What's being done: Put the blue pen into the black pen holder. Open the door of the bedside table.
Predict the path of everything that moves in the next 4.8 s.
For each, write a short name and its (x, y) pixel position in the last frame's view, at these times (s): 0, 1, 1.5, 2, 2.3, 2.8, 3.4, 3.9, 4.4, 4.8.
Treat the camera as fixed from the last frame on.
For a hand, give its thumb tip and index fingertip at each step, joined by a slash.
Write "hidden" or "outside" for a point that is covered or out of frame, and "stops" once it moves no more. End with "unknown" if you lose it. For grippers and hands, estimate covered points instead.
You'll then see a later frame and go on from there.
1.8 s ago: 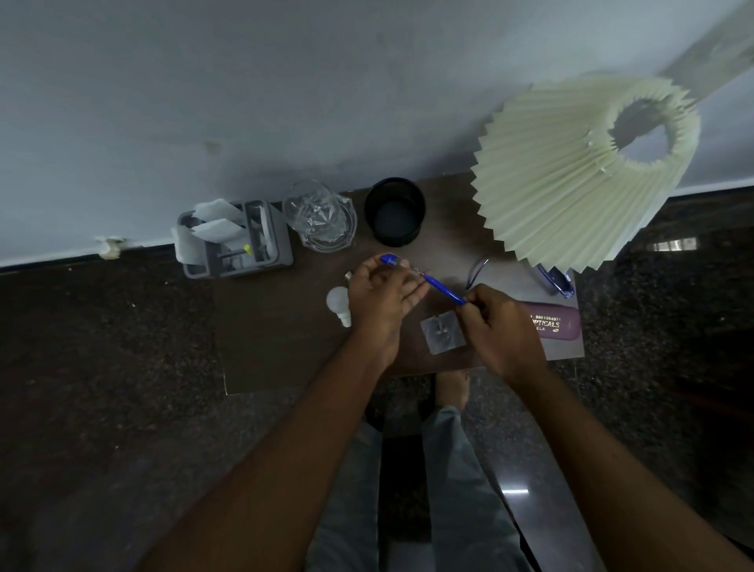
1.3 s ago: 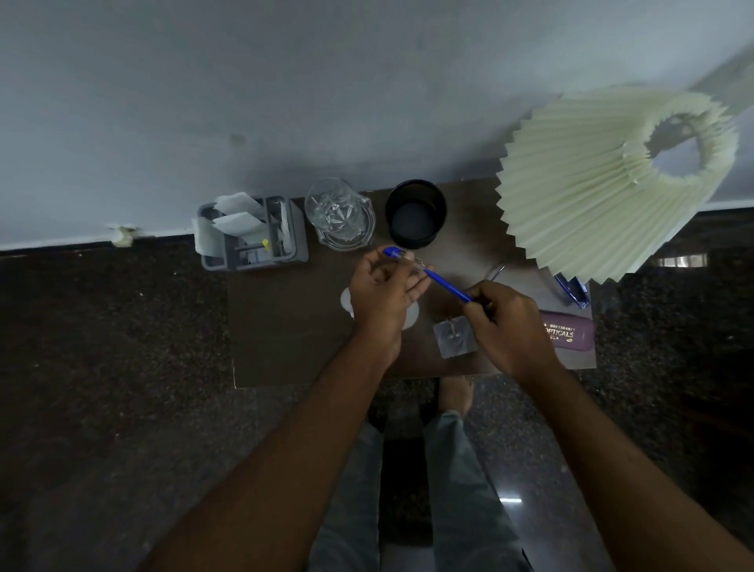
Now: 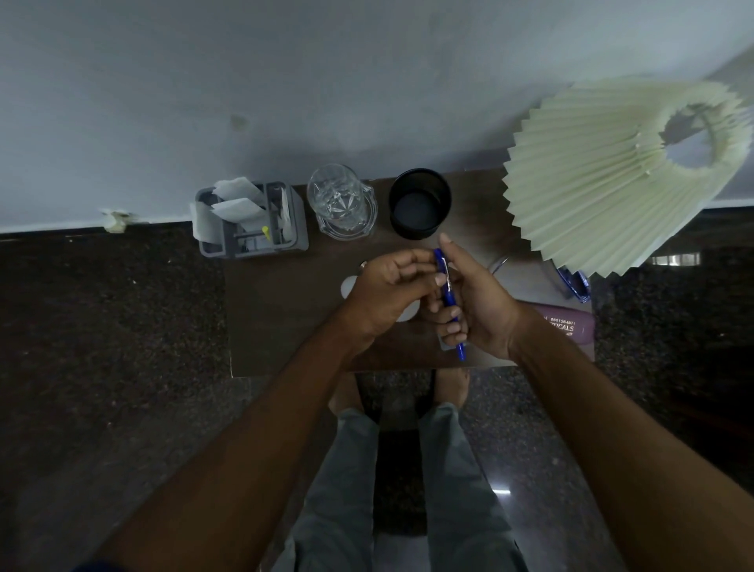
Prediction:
blue pen: (451, 307) (440, 209) (428, 190) (420, 211) (419, 212) (422, 210) (419, 196) stops
blue pen cap: (441, 258) (434, 160) (434, 147) (420, 162) stops
left hand: (435, 281)/(437, 268) (431, 185)/(429, 161) (430, 159)/(431, 147) (417, 166)/(426, 157) (414, 165)/(421, 149) (411, 179)/(420, 141) (410, 269)/(420, 263) (393, 360)/(403, 356) (381, 399)/(382, 393) (382, 364)/(387, 363)
right hand: (436, 241)/(437, 310) (445, 203)/(435, 190) (434, 169)/(438, 162) (426, 187)/(428, 184) (428, 186)/(429, 186) (430, 191)/(438, 176) (443, 251)/(440, 252) (457, 348)/(456, 352) (435, 397)/(438, 400) (425, 365)/(422, 374)

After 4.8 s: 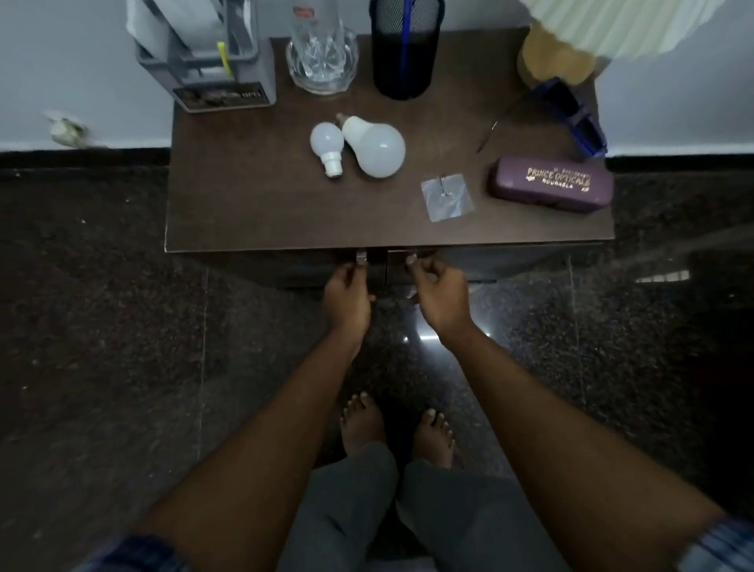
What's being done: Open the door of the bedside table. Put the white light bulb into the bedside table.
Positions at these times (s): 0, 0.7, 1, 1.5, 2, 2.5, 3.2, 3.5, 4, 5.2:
dark brown cabinet door: (289, 267) (302, 321) (286, 345) (275, 349) (213, 372) (212, 363) (204, 372) (197, 375) (180, 340) (180, 340)
dark brown cabinet door: (495, 262) (483, 311) (495, 334) (501, 346) (543, 345) (566, 341) (568, 339) (573, 352) (579, 327) (579, 327)
left hand: (359, 266)/(365, 270) (356, 299)/(349, 318) (339, 349)/(330, 353) (307, 377)/(308, 371) (213, 438)/(220, 446) (175, 434)/(165, 408) (192, 429)/(143, 410) (191, 413)/(135, 394) (247, 366)/(238, 345) (324, 154)/(314, 123)
right hand: (411, 259)/(407, 275) (427, 294)/(419, 310) (441, 346)/(439, 363) (478, 380)/(480, 405) (539, 419)/(537, 426) (596, 418)/(593, 398) (595, 394)/(616, 374) (584, 370)/(589, 355) (447, 350)/(455, 363) (333, 167)/(339, 167)

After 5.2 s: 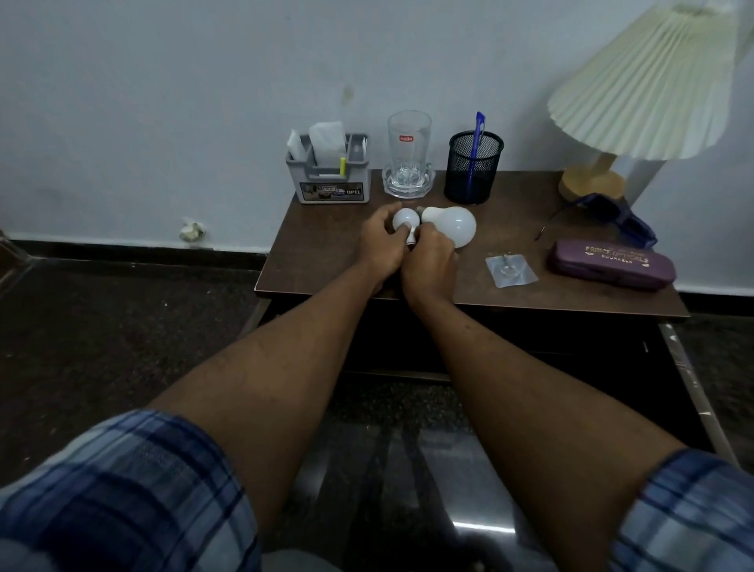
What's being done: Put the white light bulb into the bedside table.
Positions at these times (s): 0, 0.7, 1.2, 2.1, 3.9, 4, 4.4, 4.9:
small white light bulb: (406, 223) (393, 285) (378, 353) hidden hidden hidden hidden hidden
large white light bulb: (451, 224) (451, 224) (451, 224) (451, 224) hidden hidden (427, 240) (443, 297)
left hand: (404, 228)/(399, 209) (387, 285)/(384, 273) (366, 348)/(365, 340) unknown
right hand: (413, 233)/(416, 238) (406, 297)/(409, 297) (391, 362)/(399, 353) unknown

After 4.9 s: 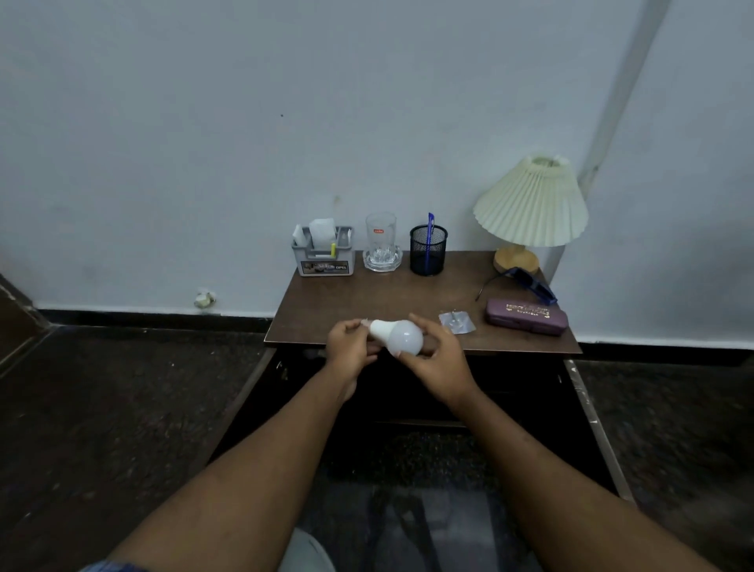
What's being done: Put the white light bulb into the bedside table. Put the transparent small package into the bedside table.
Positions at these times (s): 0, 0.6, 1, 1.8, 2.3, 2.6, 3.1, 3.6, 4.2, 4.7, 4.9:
large white light bulb: (397, 336) (394, 393) (389, 388) (361, 356) (350, 354) stops
left hand: (366, 325)/(367, 323) (360, 381)/(356, 386) (357, 384)/(357, 382) (355, 374)/(350, 372) (349, 372)/(344, 372) (349, 372)/(344, 372) (360, 366)/(364, 366) (388, 358)/(395, 360) (433, 331)/(434, 326) (451, 328)/(431, 310) (451, 327)/(442, 323)
right hand: (397, 357)/(411, 327) (402, 403)/(416, 379) (398, 395)/(410, 379) (368, 348)/(370, 350) (358, 347)/(359, 350) (366, 357)/(367, 357) (375, 364)/(375, 364) (415, 358)/(416, 362) (468, 335)/(478, 332) (463, 328)/(478, 336) (461, 328)/(477, 330)

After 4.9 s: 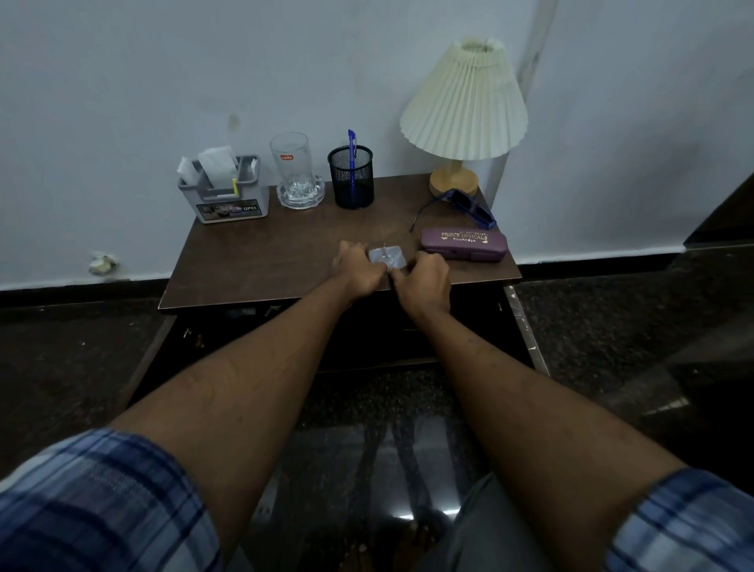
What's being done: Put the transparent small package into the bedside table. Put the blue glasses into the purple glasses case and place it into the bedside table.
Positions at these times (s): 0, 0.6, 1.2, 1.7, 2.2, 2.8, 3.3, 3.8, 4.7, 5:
small transparent package: (386, 257) (388, 256) (374, 279) (362, 333) (350, 333) hidden hidden hidden hidden hidden
left hand: (383, 266)/(374, 262) (377, 268)/(376, 260) (355, 281)/(354, 277) (339, 338)/(341, 339) (335, 340)/(333, 339) (335, 325)/(332, 322) (331, 330)/(332, 331) (351, 336)/(363, 328) (407, 257)/(412, 249) (399, 254)/(402, 245)
right hand: (392, 266)/(412, 266) (402, 266)/(397, 270) (397, 283)/(395, 285) (383, 335)/(381, 334) (372, 331)/(370, 334) (367, 315)/(369, 311) (354, 311)/(355, 311) (367, 315)/(364, 321) (474, 218)/(484, 209) (472, 223)/(482, 214)

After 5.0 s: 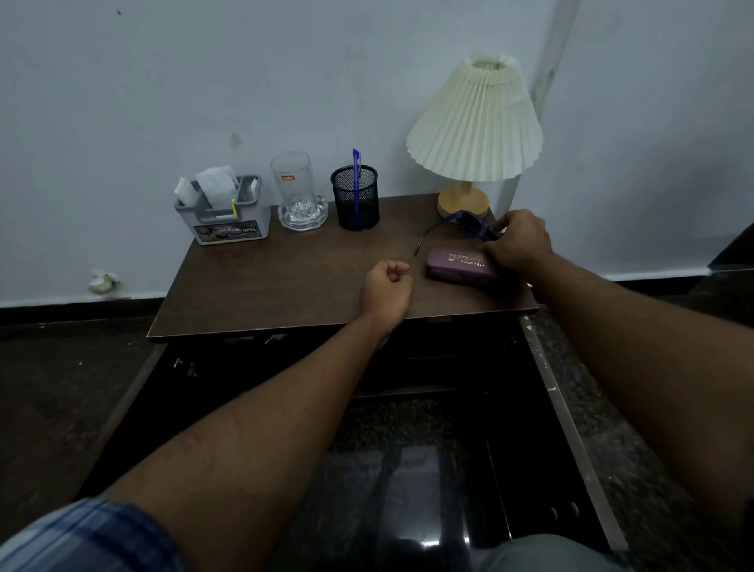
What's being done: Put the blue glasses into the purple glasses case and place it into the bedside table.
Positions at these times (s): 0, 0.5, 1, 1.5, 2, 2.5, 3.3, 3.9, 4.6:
blue glasses: (476, 225) (422, 213) (338, 276) (350, 302) (348, 298) (327, 308) (312, 295) (303, 296) (303, 298)
left hand: (404, 280)/(407, 270) (348, 276)/(347, 268) (299, 276)/(292, 257) (330, 304)/(330, 290) (340, 299)/(335, 290) (337, 321)/(328, 307) (277, 297)/(273, 290) (272, 297)/(268, 288) (404, 296)/(399, 277)
right hand: (483, 247)/(494, 237) (432, 230)/(442, 222) (359, 291)/(363, 279) (361, 307)/(369, 295) (356, 295)/(360, 288) (359, 305)/(362, 303) (347, 290)/(353, 292) (340, 292)/(353, 290) (436, 287)/(446, 262)

